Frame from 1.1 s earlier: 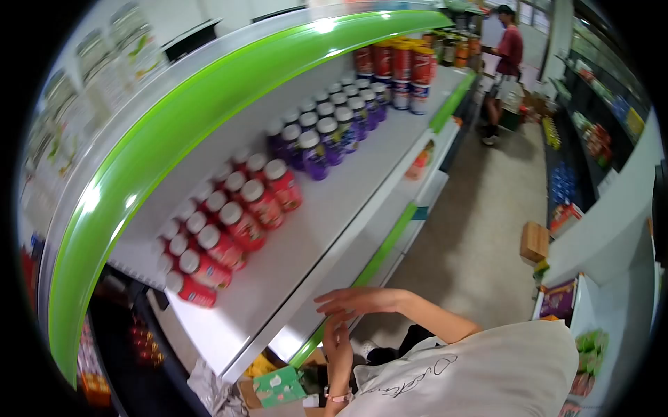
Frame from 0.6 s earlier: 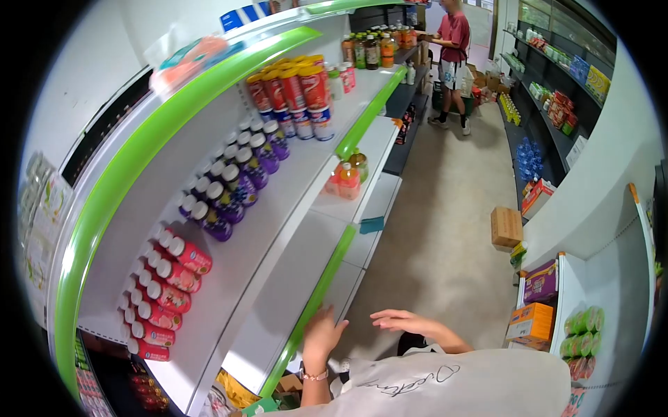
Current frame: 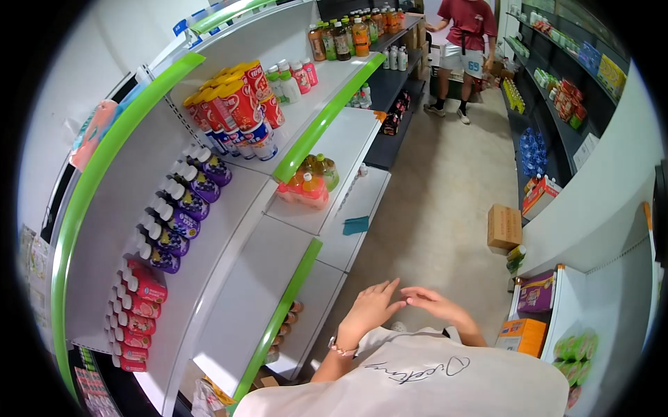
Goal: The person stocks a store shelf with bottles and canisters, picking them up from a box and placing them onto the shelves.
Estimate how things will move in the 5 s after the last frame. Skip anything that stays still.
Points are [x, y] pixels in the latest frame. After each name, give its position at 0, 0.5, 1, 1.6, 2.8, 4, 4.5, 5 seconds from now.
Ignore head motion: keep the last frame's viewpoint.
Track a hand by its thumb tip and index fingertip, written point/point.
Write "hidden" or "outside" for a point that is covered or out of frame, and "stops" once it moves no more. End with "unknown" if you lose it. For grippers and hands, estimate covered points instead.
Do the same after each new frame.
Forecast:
red canister with yellow lid: [241, 106] [241, 106] [241, 106] [240, 131] [467, 351] hidden hidden hidden
left hand: [403, 301]/[394, 275] [375, 219]/[365, 208] [350, 171]/[340, 156] [266, 119]/[234, 121] [470, 333]/[459, 362] unknown
right hand: [410, 297]/[402, 290] [379, 205]/[372, 206] [347, 170]/[339, 174] [310, 116]/[292, 116] [472, 331]/[441, 357] unknown

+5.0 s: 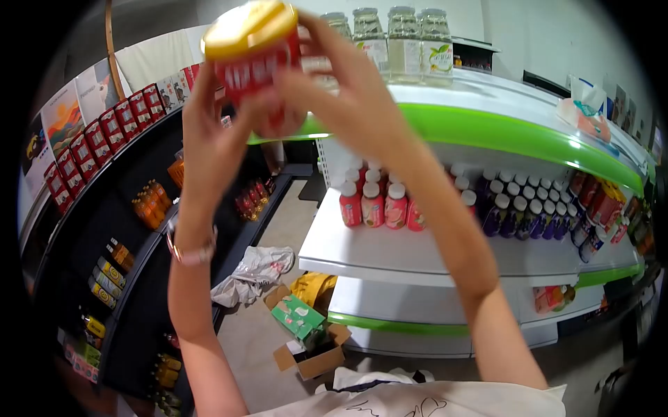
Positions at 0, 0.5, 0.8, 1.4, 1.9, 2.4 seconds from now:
red canister with yellow lid: [259, 71] [288, 64] [287, 64] hidden hidden hidden
left hand: [279, 96]/[249, 46] [281, 59]/[277, 47] [281, 60]/[275, 53] [550, 320]/[580, 302] [596, 362]/[617, 349] [619, 331]/[633, 318]
right hand: [272, 85]/[284, 16] [278, 54]/[297, 31] [291, 69]/[311, 45] [541, 296]/[549, 284] [599, 352]/[603, 347] [622, 337]/[618, 324]

